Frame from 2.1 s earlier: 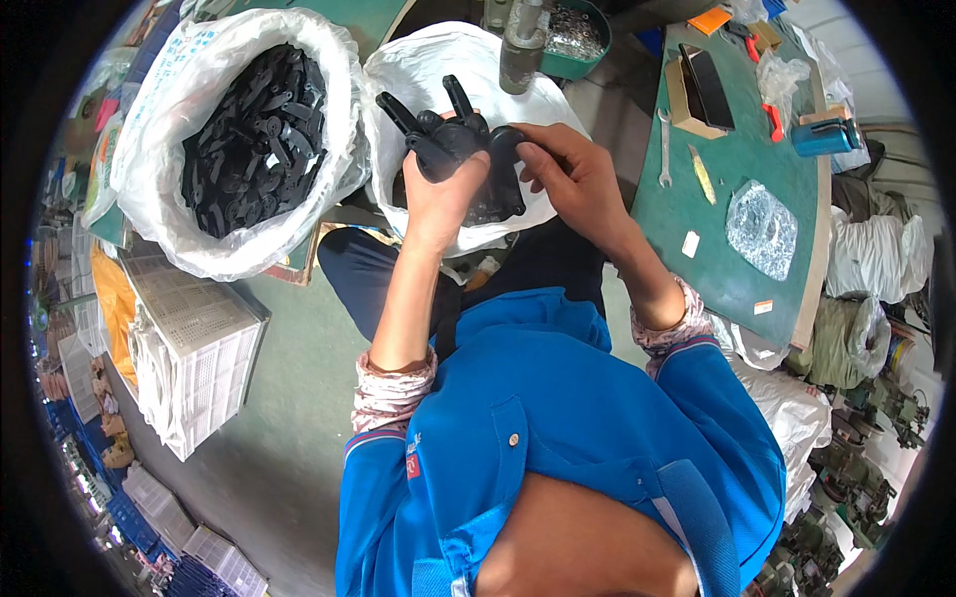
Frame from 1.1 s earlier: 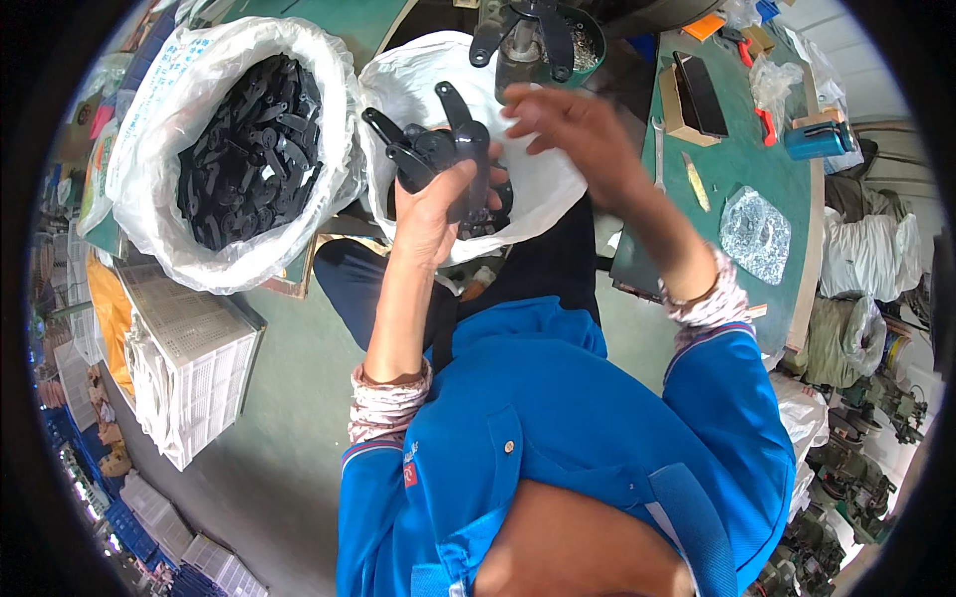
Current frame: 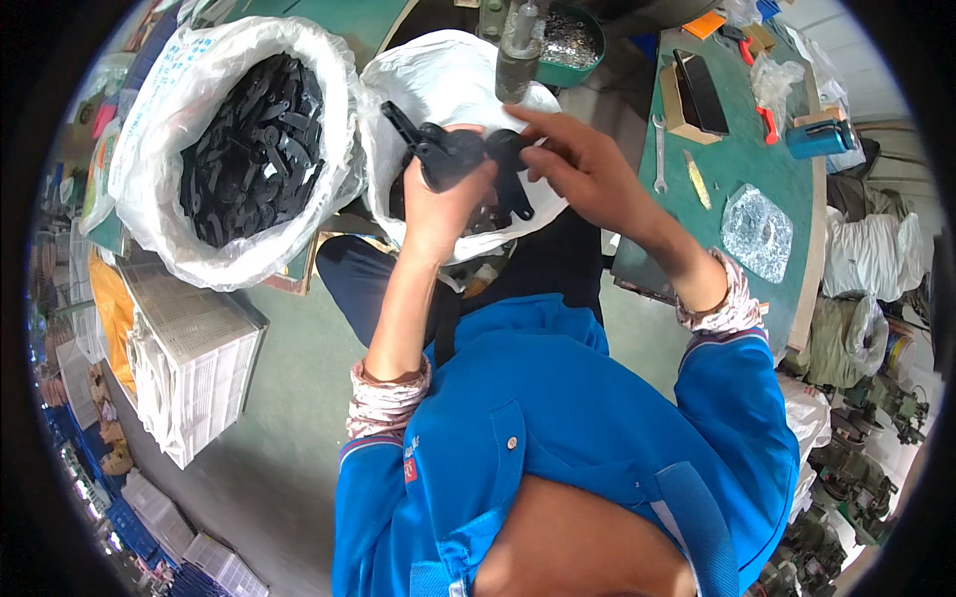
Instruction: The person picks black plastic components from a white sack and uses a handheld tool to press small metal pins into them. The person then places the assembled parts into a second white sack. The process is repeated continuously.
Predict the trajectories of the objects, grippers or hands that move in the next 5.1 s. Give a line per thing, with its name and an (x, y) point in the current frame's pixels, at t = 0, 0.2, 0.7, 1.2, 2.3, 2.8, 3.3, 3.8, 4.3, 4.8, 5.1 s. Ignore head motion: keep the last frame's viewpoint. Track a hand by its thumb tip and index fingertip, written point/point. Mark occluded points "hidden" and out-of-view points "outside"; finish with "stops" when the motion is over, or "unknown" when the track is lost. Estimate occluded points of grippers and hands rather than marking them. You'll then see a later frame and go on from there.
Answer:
bunch of black plastic parts: (444, 154) (438, 149) (451, 156) (498, 191) (481, 163) (460, 155) (468, 158) (464, 169) (451, 170) (475, 170) (454, 170)
black plastic hinged part: (508, 161) (537, 101) (518, 15) (529, 33) hidden hidden hidden hidden hidden hidden hidden
black plastic hinged part: hidden hidden hidden hidden (520, 137) (522, 19) (522, 11) (522, 11) hidden hidden hidden
black plastic hinged part: hidden hidden hidden hidden hidden hidden (500, 131) (510, 146) (549, 18) (516, 19) (516, 19)
left hand: (493, 169)/(479, 136) (483, 161)/(468, 131) (488, 183)/(487, 138) (522, 229)/(530, 194) (503, 178)/(502, 128) (486, 165)/(480, 134) (503, 169)/(485, 133) (505, 188)/(492, 149) (450, 152)/(454, 130) (460, 149)/(474, 130) (428, 137)/(462, 127)
right hand: (531, 148)/(509, 117) (556, 93)/(538, 61) outside (537, 144)/(500, 111) (539, 138)/(533, 130) outside (507, 136)/(502, 122) (523, 139)/(511, 113) outside (530, 183)/(493, 174) (563, 119)/(550, 109)

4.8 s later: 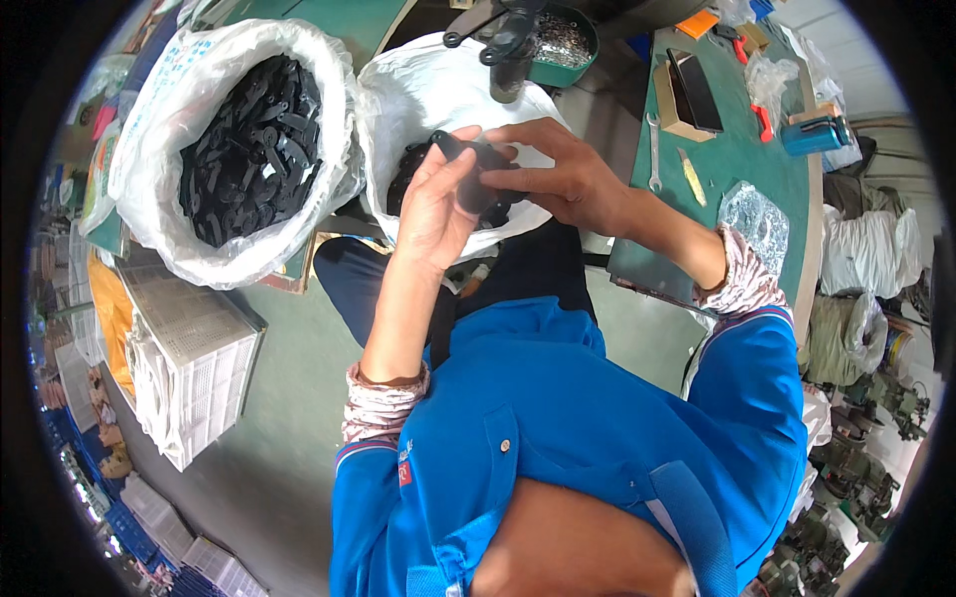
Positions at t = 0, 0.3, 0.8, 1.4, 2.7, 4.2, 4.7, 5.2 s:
bunch of black plastic parts: (472, 169) (451, 168) (483, 132) hidden hidden hidden hidden hidden
black plastic hinged part: hidden (570, 118) (543, 137) (548, 1) hidden hidden hidden hidden
left hand: (458, 148)/(472, 129) (426, 135)/(459, 126) (447, 144)/(453, 140) (494, 173)/(502, 153) (321, 134)/(245, 110) (282, 105)/(274, 62) (293, 136)/(289, 88) (285, 145)/(283, 107)
right hand: (526, 181)/(489, 172) (559, 117)/(546, 108) (544, 133)/(524, 99) outside (521, 202)/(511, 165) (520, 240)/(508, 227) (510, 249)/(498, 235) (523, 250)/(510, 232)

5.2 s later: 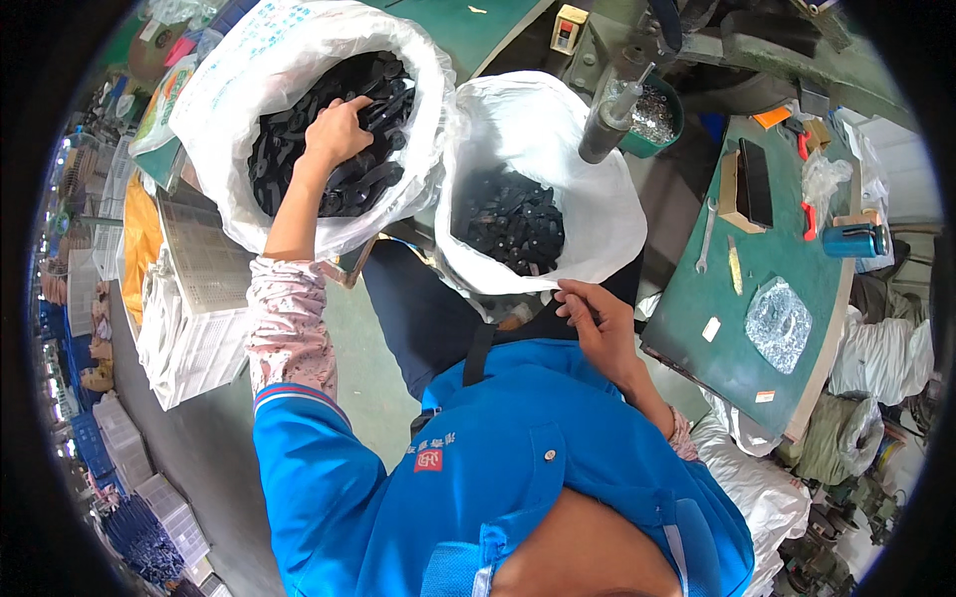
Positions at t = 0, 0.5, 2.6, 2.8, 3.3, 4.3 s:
bunch of black plastic parts: hidden hidden (513, 186) (510, 169) (501, 158) (552, 216)
black plastic hinged part: hidden hidden (598, 158) (593, 269) (622, 184) (625, 94)
left hand: (362, 139)/(367, 100) (369, 149)/(364, 113) (497, 149)/(531, 155) (480, 134)/(531, 135) (469, 133)/(508, 132) (563, 194)/(578, 185)
right hand: (571, 302)/(563, 283) (568, 304)/(560, 286) (622, 181)/(617, 154) (595, 274)/(590, 235) (645, 203)/(651, 160) (593, 176)/(585, 152)

